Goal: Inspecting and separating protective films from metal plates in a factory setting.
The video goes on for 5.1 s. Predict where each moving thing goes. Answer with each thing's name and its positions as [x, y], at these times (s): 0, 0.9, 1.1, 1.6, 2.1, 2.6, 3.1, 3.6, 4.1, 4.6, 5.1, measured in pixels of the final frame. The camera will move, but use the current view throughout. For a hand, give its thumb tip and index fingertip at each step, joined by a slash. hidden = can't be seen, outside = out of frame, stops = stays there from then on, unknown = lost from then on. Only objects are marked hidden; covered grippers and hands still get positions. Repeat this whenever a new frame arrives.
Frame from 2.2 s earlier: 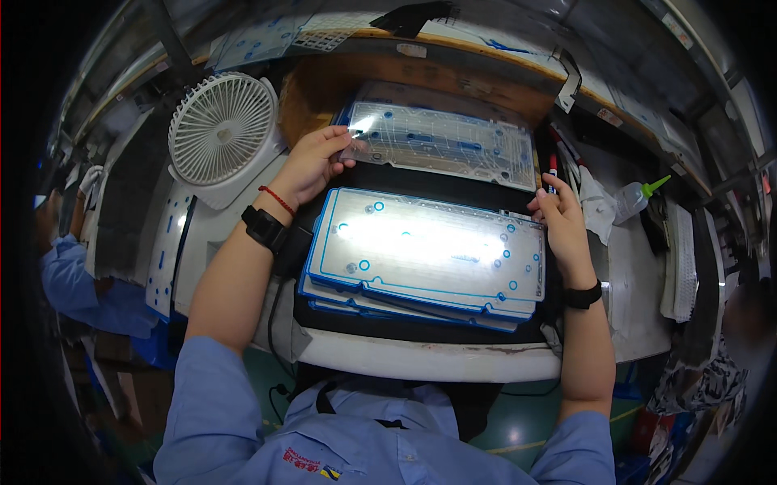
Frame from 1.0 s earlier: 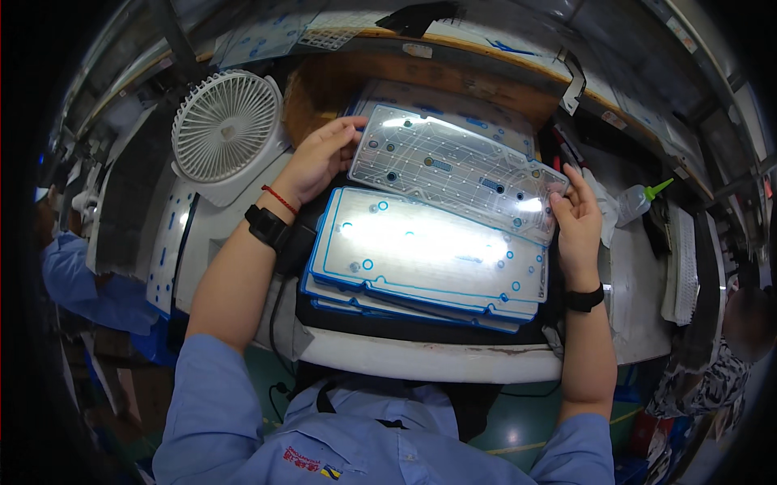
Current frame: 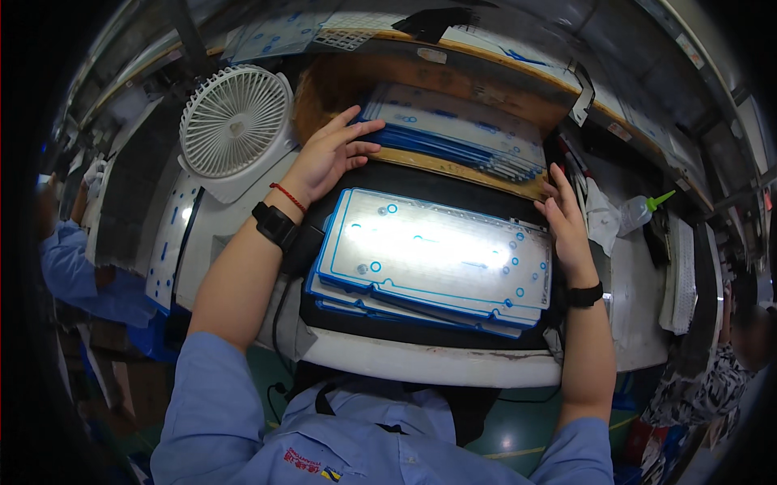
clear perforated film sheet: [442, 251] [456, 201] [470, 185] [474, 185] [476, 152] [467, 200] [471, 183] [477, 179] [456, 122] stops
clear perforated film sheet: hidden [433, 255] [433, 255] [433, 255] [433, 255] [433, 255] [433, 255] [433, 255] [433, 255] [435, 251] [449, 230]
left hand: [356, 123]/[359, 110] [360, 127]/[382, 139] [375, 145]/[383, 156] [377, 151]/[383, 156] [370, 138]/[375, 143] [371, 146]/[383, 139] [374, 140]/[388, 143] [377, 146]/[384, 155] [352, 123]/[358, 114] [357, 126]/[362, 111] [366, 132]/[382, 139]
right hand: [545, 199]/[551, 167] [543, 214]/[545, 209] [553, 204]/[554, 200] [555, 203]/[556, 192] [565, 198]/[556, 196] [572, 196]/[566, 187] [565, 201]/[565, 184] [572, 200]/[573, 182] [569, 199]/[565, 187] [518, 251]/[517, 231] [536, 220]/[535, 207]

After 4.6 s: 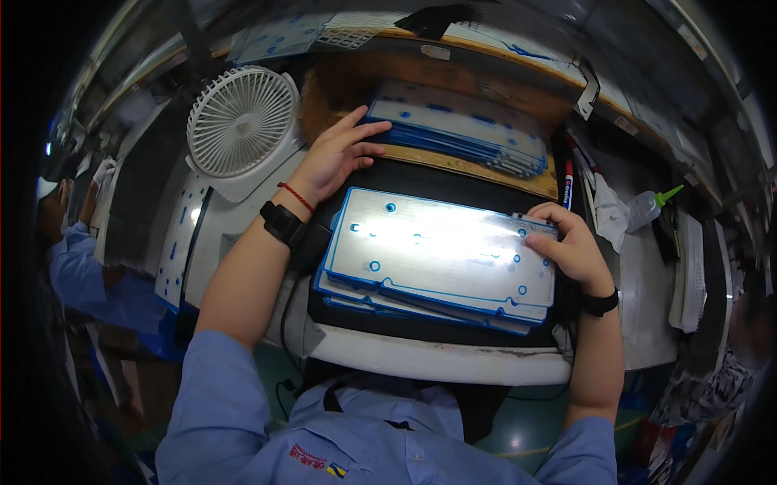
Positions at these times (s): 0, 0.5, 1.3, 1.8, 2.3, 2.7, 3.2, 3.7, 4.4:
clear perforated film sheet: [442, 249] [456, 227] [475, 192] [479, 147] [472, 182] [474, 171] [459, 121] [459, 121] hidden
clear perforated film sheet: hidden hidden [457, 234] [457, 234] [457, 234] [457, 234] [457, 234] [463, 226] [472, 152]
left hand: [363, 125]/[367, 110] [372, 130]/[388, 138] [387, 158]/[395, 159] [376, 138]/[382, 140] [378, 143]/[388, 137] [374, 136]/[392, 147] [360, 121]/[365, 110] [361, 123]/[376, 114] [376, 132]/[386, 139]
right hand: [526, 248]/[525, 228] [543, 216]/[543, 203] [572, 194]/[569, 189] [575, 195]/[567, 191] [574, 194]/[579, 171] [576, 195]/[579, 176] [584, 192]/[582, 173] [556, 202]/[551, 203] [577, 191]/[566, 192]

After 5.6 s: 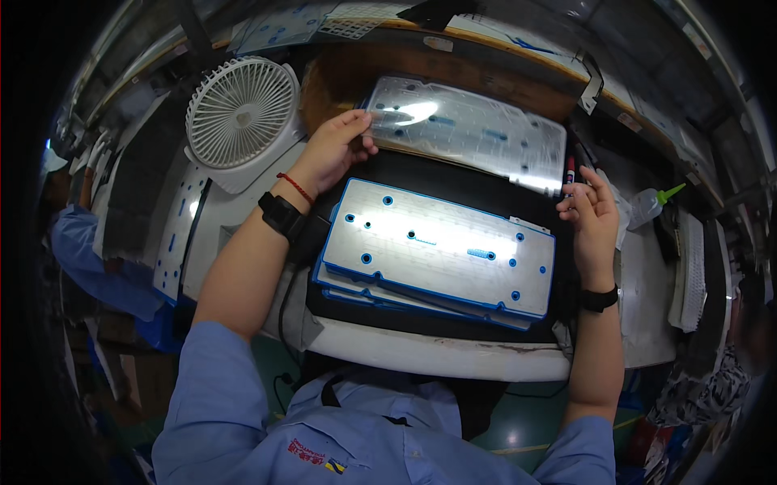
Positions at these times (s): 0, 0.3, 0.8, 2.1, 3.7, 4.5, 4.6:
clear perforated film sheet: [466, 132] [464, 115] stops
clear perforated film sheet: [441, 245] [441, 245] [445, 239] [449, 237] [454, 235] [474, 150] [474, 146]
left hand: [370, 121]/[384, 124] [363, 109]/[371, 102] [363, 112]/[370, 101] [366, 114]/[371, 100] [370, 118]/[384, 107] [379, 128]/[388, 131] [377, 126]/[387, 129]
right hand: [578, 191]/[578, 171] [554, 205]/[551, 186] [532, 232]/[529, 218] [557, 200]/[547, 164] [538, 220]/[536, 204] [580, 186]/[570, 181] [579, 187]/[569, 183]

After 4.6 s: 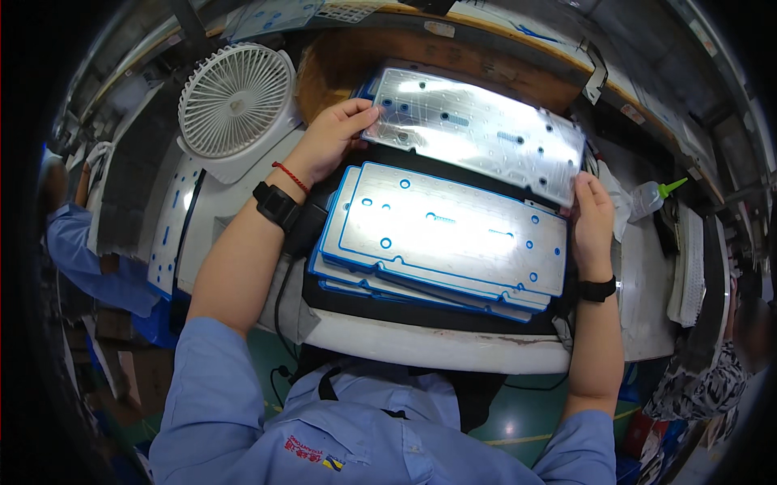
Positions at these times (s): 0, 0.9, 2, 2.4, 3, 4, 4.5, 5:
clear perforated film sheet: [474, 133] [474, 155] [460, 99] stops
clear perforated film sheet: [453, 228] [453, 228] [453, 228] [454, 227] [466, 197] [464, 198] [476, 167] [471, 132]
left hand: [373, 112]/[383, 115] [375, 115]/[389, 114] [359, 97]/[362, 85] [364, 102]/[368, 87] [383, 124]/[403, 122] [386, 126]/[406, 117] [385, 125]/[395, 129] [372, 112]/[382, 105]
right hand: [580, 176]/[570, 172] [574, 182]/[579, 164] [547, 202]/[546, 184] [541, 211]/[541, 202] [554, 192]/[552, 188] [563, 185]/[560, 182] [578, 179]/[572, 174] [586, 179]/[576, 175]

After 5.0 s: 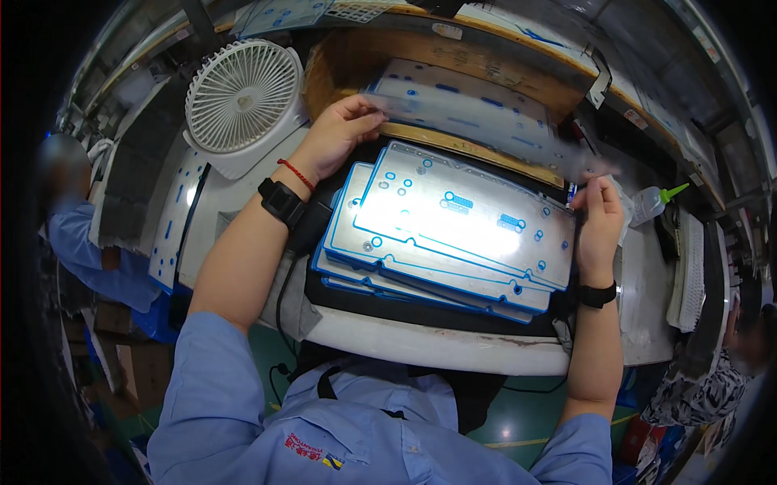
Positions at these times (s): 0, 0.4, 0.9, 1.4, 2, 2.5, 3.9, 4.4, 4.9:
clear perforated film sheet: [476, 133] [479, 156] [476, 131] [473, 97] [473, 97] hidden hidden hidden hidden
clear perforated film sheet: [469, 211] [469, 211] [469, 211] [466, 210] [481, 174] [488, 124] [468, 97] stops
clear perforated film sheet: hidden hidden hidden hidden [459, 218] [459, 218] [459, 218] [468, 203] [466, 197]
left hand: [378, 112]/[388, 106] [377, 111]/[390, 101] [376, 109]/[391, 117] [367, 99]/[370, 87] [391, 133]/[401, 135] [380, 113]/[388, 115] [368, 100]/[369, 89] [388, 115]/[404, 115] [392, 134]/[396, 139]
right hand: [588, 183]/[578, 178] [576, 189]/[590, 158] [580, 184]/[588, 162] [544, 212]/[542, 205] [567, 189]/[565, 181] [584, 182]/[574, 178] [556, 193]/[553, 181] [553, 199]/[552, 192] [555, 197]/[552, 185]

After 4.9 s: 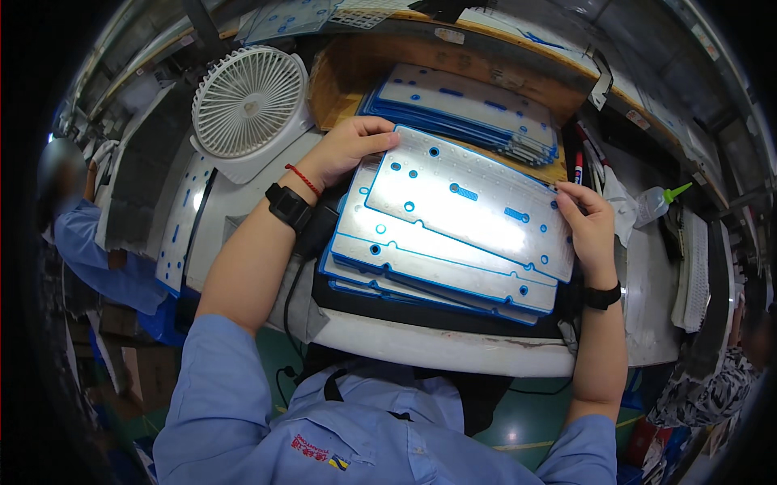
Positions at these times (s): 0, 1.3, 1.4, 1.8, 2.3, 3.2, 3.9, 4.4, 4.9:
clear perforated film sheet: [471, 200] [482, 140] [482, 134] [479, 166] [486, 159] [488, 150] [468, 104] stops
clear perforated film sheet: hidden [465, 219] [465, 219] [465, 219] [465, 219] [465, 219] [467, 210] [475, 198] [472, 200]
left hand: [397, 139]/[402, 143] [384, 115]/[391, 117] [384, 113]/[391, 114] [375, 104]/[389, 101] [390, 124]/[399, 125] [388, 117]/[398, 125] [372, 104]/[375, 91] [387, 118]/[407, 125] [396, 132]/[408, 127]
right hand: [559, 199]/[556, 187] [585, 181]/[578, 172] [584, 184]/[576, 178] [596, 184]/[591, 176] [583, 189]/[590, 167] [584, 189]/[592, 167] [553, 210]/[551, 195] [569, 194]/[566, 185] [571, 191]/[567, 182]

